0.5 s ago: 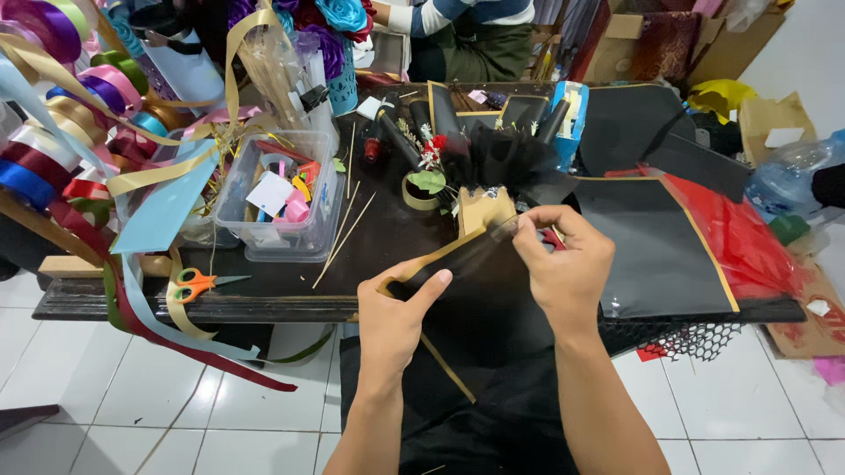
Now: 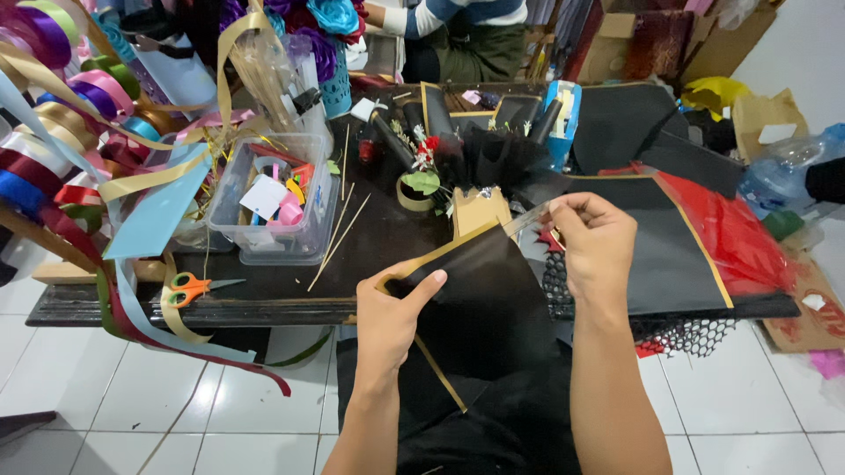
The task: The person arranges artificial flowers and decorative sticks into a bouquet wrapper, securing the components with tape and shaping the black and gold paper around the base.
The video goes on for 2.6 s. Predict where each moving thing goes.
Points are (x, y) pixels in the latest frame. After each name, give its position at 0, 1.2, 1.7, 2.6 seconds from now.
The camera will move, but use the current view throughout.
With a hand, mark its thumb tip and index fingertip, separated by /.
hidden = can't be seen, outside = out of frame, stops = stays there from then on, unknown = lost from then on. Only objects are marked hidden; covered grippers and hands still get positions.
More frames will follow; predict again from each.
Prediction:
black wrapping paper with gold border: (469, 306) (455, 291) (462, 293) (466, 301)
left hand: (449, 273)/(435, 263) (426, 264)/(409, 250) (429, 267)/(410, 255) (423, 263)/(412, 256)
right hand: (554, 207)/(550, 204) (615, 164)/(602, 154) (567, 166)/(568, 155) (589, 163)/(585, 149)

